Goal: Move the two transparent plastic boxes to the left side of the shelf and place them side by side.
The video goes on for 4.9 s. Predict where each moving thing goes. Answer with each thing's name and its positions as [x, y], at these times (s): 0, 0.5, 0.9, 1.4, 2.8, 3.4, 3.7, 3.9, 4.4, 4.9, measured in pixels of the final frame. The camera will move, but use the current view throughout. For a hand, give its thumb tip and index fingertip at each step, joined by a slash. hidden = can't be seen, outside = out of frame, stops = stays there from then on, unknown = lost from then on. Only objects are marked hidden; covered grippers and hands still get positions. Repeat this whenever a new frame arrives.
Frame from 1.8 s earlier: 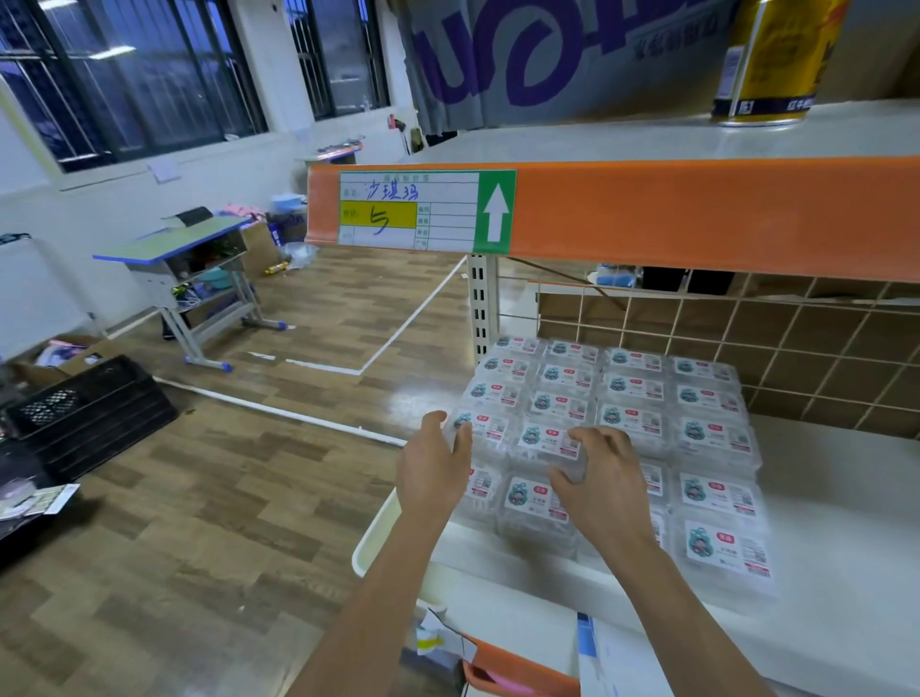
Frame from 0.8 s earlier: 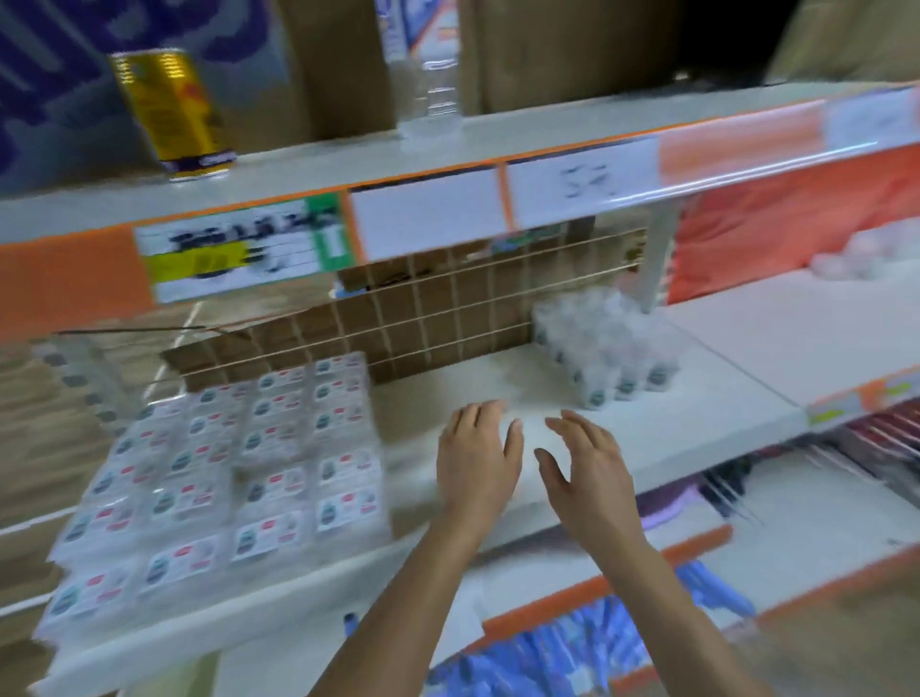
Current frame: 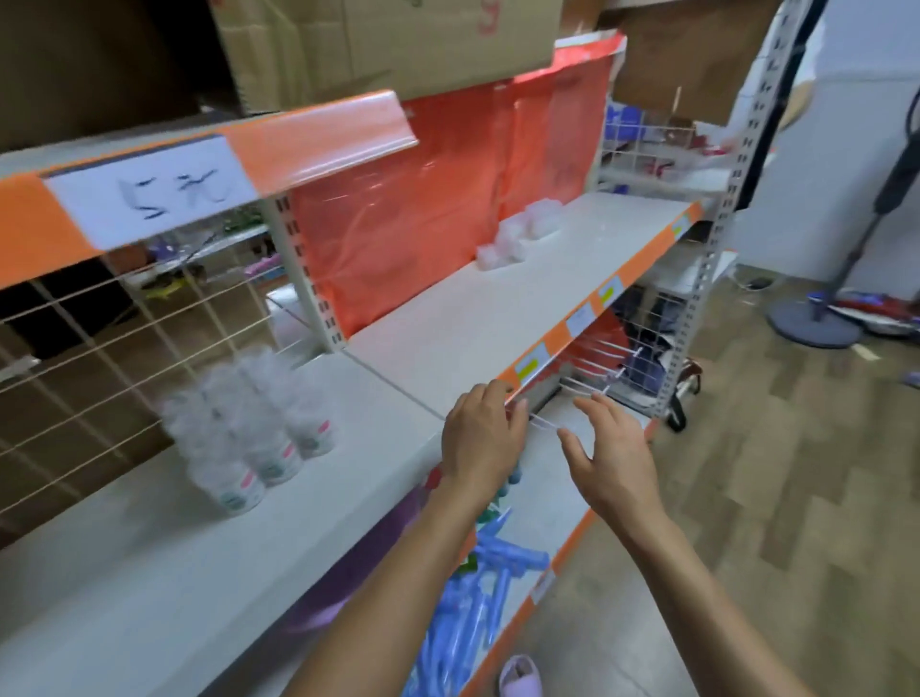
transparent plastic box with label: [489, 257] [489, 257] [489, 257] [489, 252] [476, 278] [416, 351] [366, 441] [314, 504] outside outside
transparent plastic box with label: [510, 249] [510, 249] [510, 249] [510, 249] [512, 256] [458, 314] [417, 391] [385, 449] [211, 578] [3, 665]
left hand: [521, 394]/[512, 381] [564, 295]/[555, 283] [532, 279]/[515, 263] [512, 263]/[488, 246] [470, 273]/[457, 262] [416, 340]/[406, 332] [401, 431]/[347, 436] [348, 500]/[315, 515] outside outside
right hand: [565, 428]/[579, 399] [595, 310]/[602, 297] [564, 274]/[567, 268] [541, 248]/[526, 235] [522, 264]/[511, 234] [474, 333]/[451, 287] [442, 409]/[409, 356] [413, 470]/[372, 413] [236, 608]/[187, 537] [24, 696]/outside

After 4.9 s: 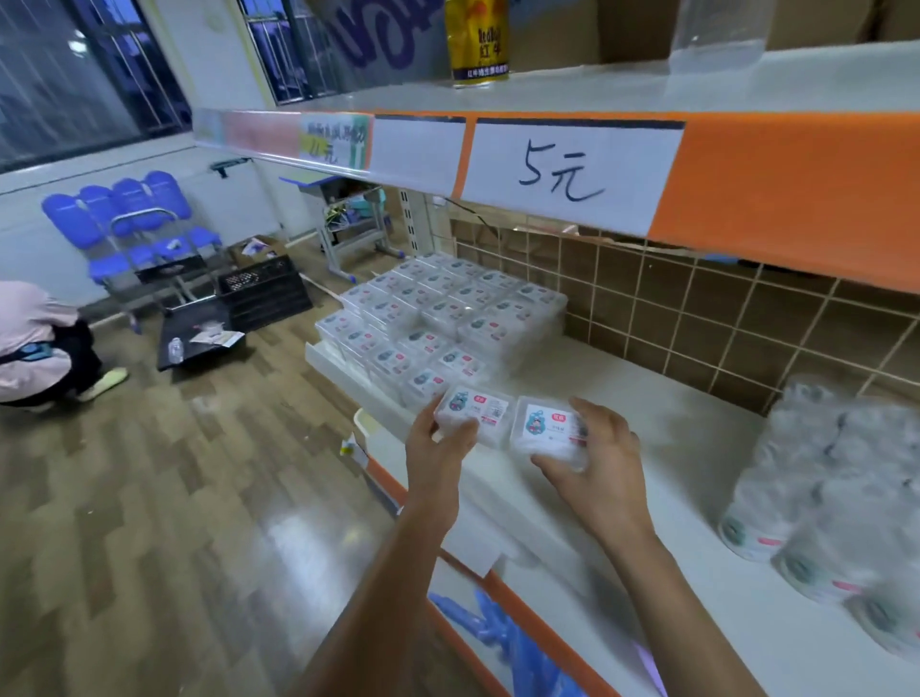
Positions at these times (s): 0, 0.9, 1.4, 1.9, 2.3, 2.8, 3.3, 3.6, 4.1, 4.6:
transparent plastic box with label: [476, 411] [430, 339] [432, 337] [431, 336] [429, 331] [423, 330] [423, 330] hidden hidden hidden
transparent plastic box with label: [551, 430] [459, 362] [458, 353] [460, 352] [455, 351] [455, 350] [455, 350] hidden hidden hidden
left hand: [477, 422]/[451, 391] [423, 349]/[410, 322] [415, 336]/[420, 330] [410, 324]/[419, 335] [409, 324]/[431, 336] [526, 385]/[542, 388] outside unknown
right hand: [538, 458]/[568, 399] [438, 372]/[483, 347] [441, 362]/[484, 342] [445, 360]/[485, 345] [446, 367]/[480, 338] [511, 451]/[542, 401] outside unknown

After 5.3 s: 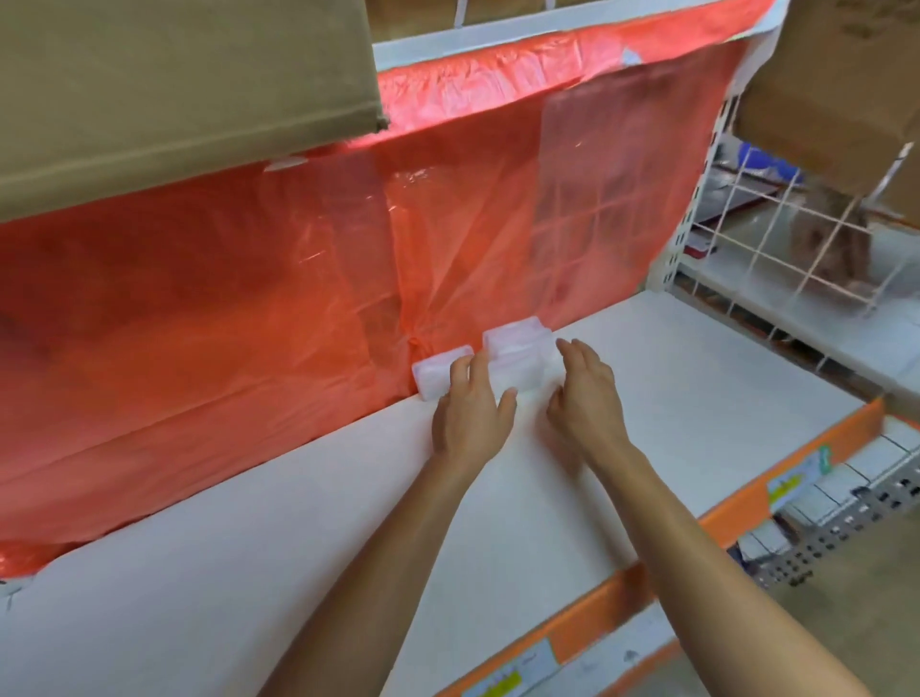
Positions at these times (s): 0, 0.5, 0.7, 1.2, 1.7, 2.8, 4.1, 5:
transparent plastic box with label: [519, 372] [510, 398] [508, 403] [471, 420] [369, 466] outside hidden hidden
transparent plastic box with label: [526, 349] [530, 361] [521, 361] [498, 362] [450, 422] outside hidden hidden
left hand: [511, 386]/[482, 350] [507, 422]/[487, 393] [513, 427]/[478, 381] [474, 448]/[444, 406] [374, 504]/[334, 461] outside unknown
right hand: [556, 384]/[557, 346] [568, 377]/[549, 353] [557, 388]/[547, 366] [505, 364]/[512, 342] [465, 442]/[452, 389] outside unknown

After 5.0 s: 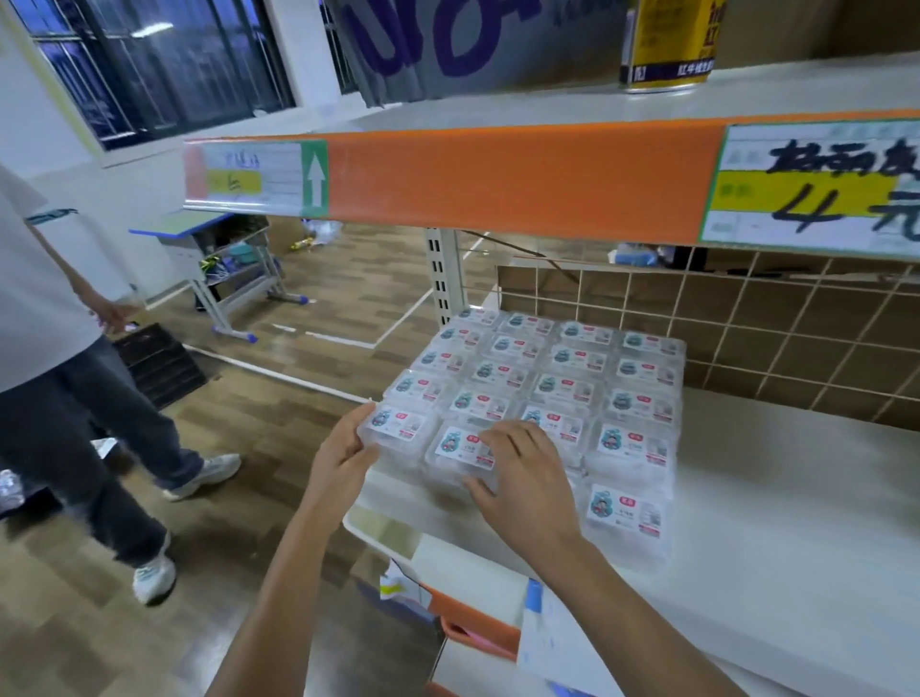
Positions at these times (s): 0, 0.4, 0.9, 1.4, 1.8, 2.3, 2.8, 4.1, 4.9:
left hand: [380, 452]/[378, 413] [380, 454]/[375, 405] [461, 422]/[459, 402] [782, 484]/[786, 465] outside unknown
right hand: [468, 490]/[485, 449] [460, 486]/[477, 445] [509, 476]/[516, 440] [795, 556]/[820, 507] outside unknown

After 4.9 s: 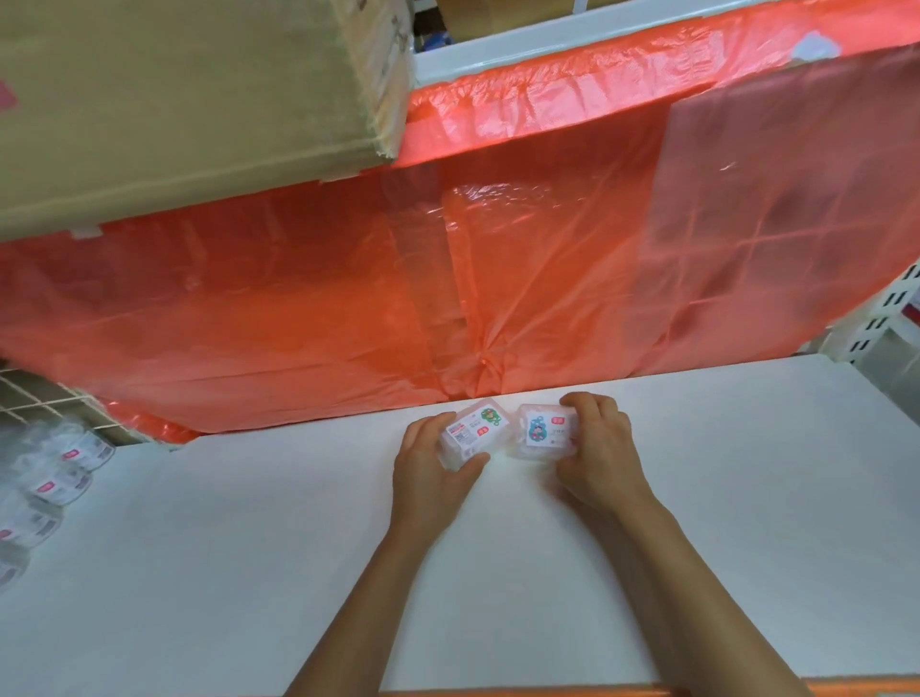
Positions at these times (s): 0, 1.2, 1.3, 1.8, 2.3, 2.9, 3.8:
transparent plastic box with green-figure label: [476, 431] outside outside outside outside outside outside
transparent plastic box with label: [548, 430] outside outside outside outside outside outside
left hand: [480, 456]/[455, 415] outside outside outside outside outside outside
right hand: [568, 450]/[562, 404] outside outside outside outside outside outside

